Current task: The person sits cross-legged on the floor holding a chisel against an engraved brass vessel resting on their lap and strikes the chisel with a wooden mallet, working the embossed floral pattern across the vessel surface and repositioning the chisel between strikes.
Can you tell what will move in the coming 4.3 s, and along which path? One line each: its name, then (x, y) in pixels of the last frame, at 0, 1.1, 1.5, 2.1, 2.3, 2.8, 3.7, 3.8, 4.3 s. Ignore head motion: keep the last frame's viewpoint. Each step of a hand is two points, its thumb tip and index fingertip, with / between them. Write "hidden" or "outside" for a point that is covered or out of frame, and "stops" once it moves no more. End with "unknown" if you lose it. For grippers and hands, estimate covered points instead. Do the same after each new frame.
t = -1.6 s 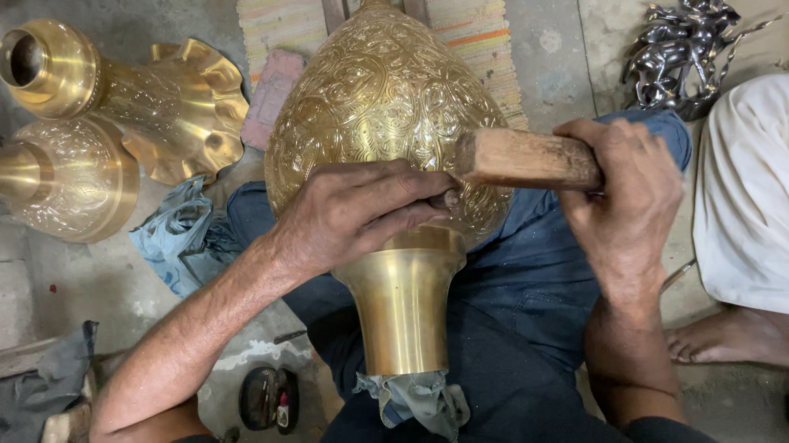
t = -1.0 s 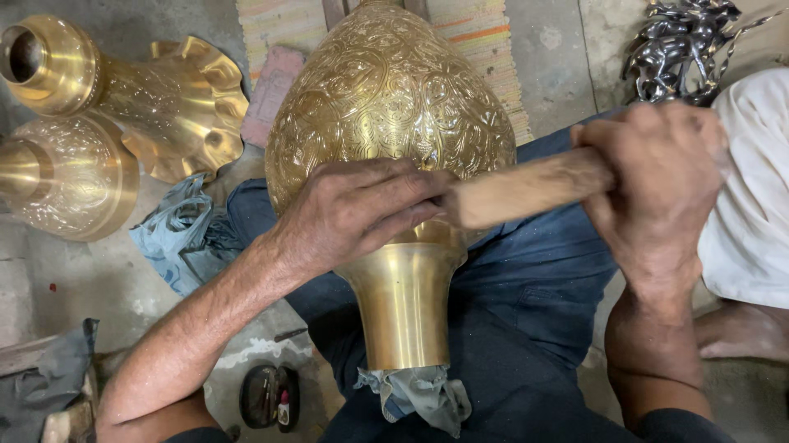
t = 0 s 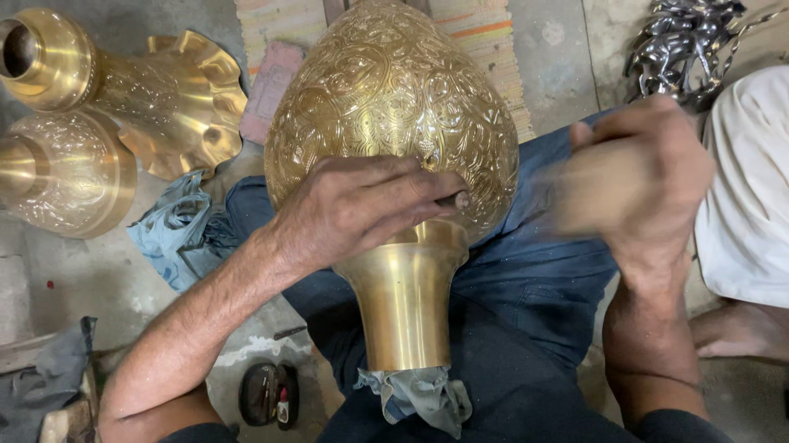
wooden mallet: (600, 187) (541, 186) (550, 170) (694, 164) (585, 190) (693, 159) (663, 170) (567, 193) (631, 197)
small steel chisel: (452, 201) (441, 200) (450, 196) (460, 193) (462, 193) (465, 191) (473, 194) (475, 194) (481, 198)
left hand: (437, 222)/(452, 181) (441, 220)/(455, 176) (442, 217)/(457, 172) (445, 216)/(462, 173) (446, 217)/(463, 174) (451, 219)/(469, 173) (452, 217)/(477, 175) (450, 217)/(478, 176) (454, 218)/(486, 179)
right hand: (577, 148)/(594, 138) (572, 136)/(583, 131) (587, 131)/(590, 124) (609, 133)/(641, 113) (580, 123)/(607, 112) (586, 140)/(620, 120) (568, 140)/(593, 141) (566, 135)/(592, 136) (562, 129)/(596, 132)

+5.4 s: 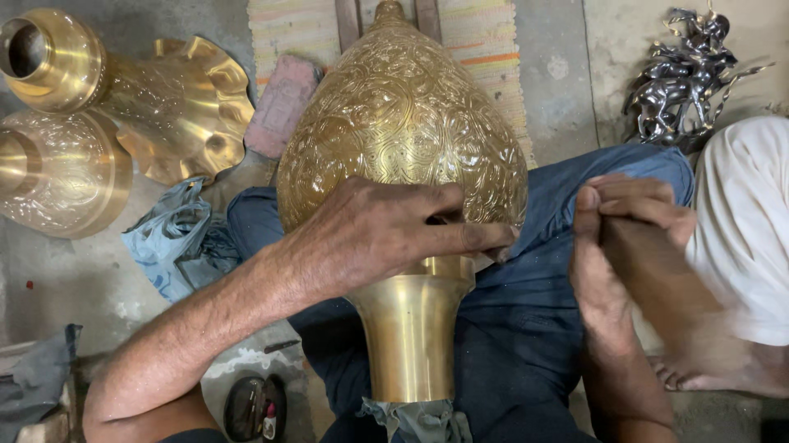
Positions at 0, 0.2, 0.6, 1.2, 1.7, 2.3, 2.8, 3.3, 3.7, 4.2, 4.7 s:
wooden mallet: (660, 281) (652, 285) (527, 180) (483, 152) (543, 97) (499, 94) (478, 80) (460, 20) (468, 11) outside (481, 43)
small steel chisel: (496, 252) (496, 257) (282, 167) (353, 177) (355, 160) (391, 168) (410, 129) (411, 116) stops
left hand: (438, 242)/(499, 233) (436, 245)/(497, 240) (322, 174)/(298, 146) (368, 190)/(348, 159) (373, 175)/(348, 139) (410, 181)/(388, 143) (425, 149)/(403, 116) (431, 135)/(405, 110) stops
right hand: (573, 184)/(592, 200) (576, 186)/(606, 196) (472, 222)/(549, 156) (441, 233)/(519, 128) (496, 166)/(575, 91) (528, 125)/(526, 67) (516, 94)/(498, 46) (518, 21)/outside (526, 2)/outside (534, 23)/outside (531, 29)/outside

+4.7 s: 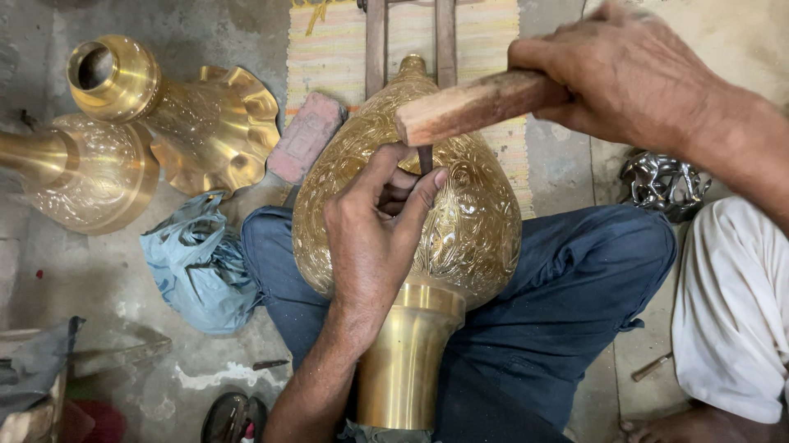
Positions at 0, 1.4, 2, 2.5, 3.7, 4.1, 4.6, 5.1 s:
wooden mallet: (491, 103) (492, 110) (550, 47) (502, 114) (495, 73) (492, 89) (492, 58) (489, 82)
small steel chisel: (425, 159) (430, 162) (434, 159) (436, 167) (421, 175) stops
left hand: (440, 175)/(420, 152) (443, 179)/(426, 145) (443, 180)/(430, 142) (446, 185)/(426, 149) (433, 194)/(414, 164) (433, 196)/(416, 168) (435, 194)/(417, 159) (436, 195)/(419, 168)
right hand: (536, 97)/(545, 67) (536, 111)/(554, 92) (528, 120)/(536, 97) (541, 127)/(555, 111) (531, 103)/(533, 52) (528, 105)/(535, 77) (540, 106)/(547, 63) (547, 121)/(538, 70)

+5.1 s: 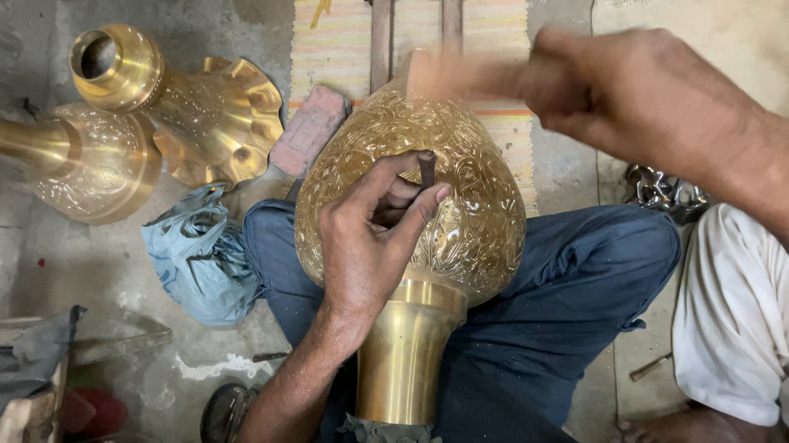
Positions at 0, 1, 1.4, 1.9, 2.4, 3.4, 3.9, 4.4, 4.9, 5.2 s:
wooden mallet: (496, 79) (501, 120) (496, 105) (498, 126) (499, 125) (519, 79) (567, 46) (505, 126) (542, 92) (516, 136)
right hand: (554, 119)/(547, 67) (554, 117)/(559, 81) (551, 126)/(551, 90) (547, 125)/(553, 95) (544, 121)/(552, 89) (553, 121)/(569, 93) (547, 97)/(563, 86) (545, 133)/(550, 93) (536, 141)/(548, 100) (544, 161)/(561, 131)

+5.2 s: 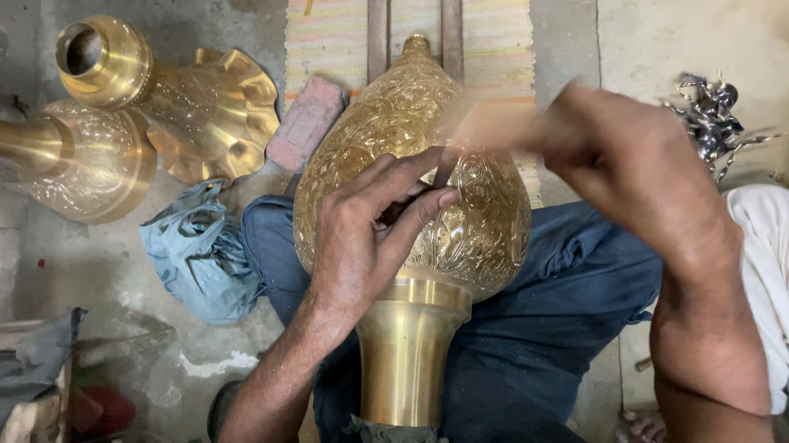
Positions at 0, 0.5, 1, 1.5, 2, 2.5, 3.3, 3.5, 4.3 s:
wooden mallet: (520, 127) (520, 148) (510, 181) (579, 85) (522, 137) (522, 147) (534, 137) (520, 144) (579, 92)
left hand: (449, 199)/(439, 154) (447, 201)/(444, 151) (443, 208)/(449, 163) (441, 199)/(442, 158) (443, 199)/(440, 161) (444, 202)/(436, 169) (443, 199)/(445, 163) (445, 201)/(441, 171) (445, 202)/(447, 163)
right hand: (549, 152)/(567, 121) (558, 162)/(574, 136) (541, 206)/(544, 165) (555, 154)/(576, 117) (553, 153)/(566, 113) (552, 164)/(564, 123) (547, 157)/(571, 132) (552, 153)/(572, 126) (556, 152)/(579, 136)

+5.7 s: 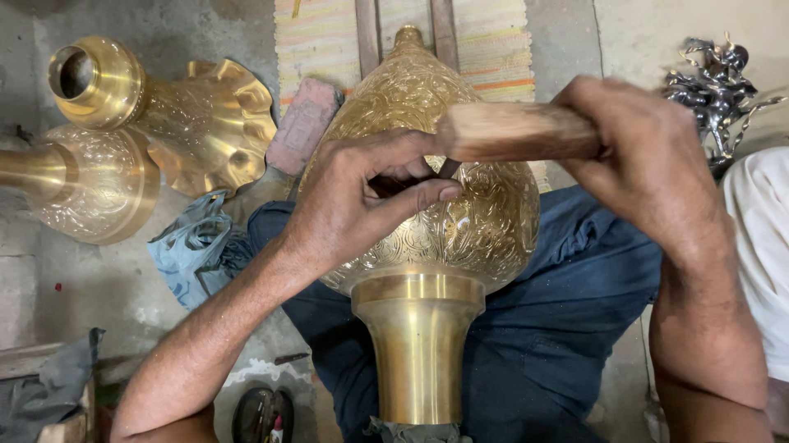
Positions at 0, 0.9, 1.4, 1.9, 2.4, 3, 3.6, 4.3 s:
wooden mallet: (525, 133) (636, 78) (635, 82) (596, 106) (533, 153) (591, 120) (486, 137) (588, 9)
small steel chisel: (449, 169) (454, 159) (454, 159) (457, 162) (456, 172) (462, 167) (413, 185) (411, 188)
left hand: (449, 195)/(453, 154) (451, 192)/(456, 151) (450, 194)/(456, 153) (450, 197)/(457, 155) (450, 201)/(462, 156) (452, 203)/(463, 155) (428, 199)/(403, 168) (429, 201)/(400, 177)
right hand: (550, 141)/(571, 109) (549, 139)/(569, 141) (549, 137)/(565, 128) (559, 161)/(579, 139) (554, 165)/(574, 149) (557, 165)/(576, 153) (525, 142)/(524, 105) (534, 37)/(547, 44)

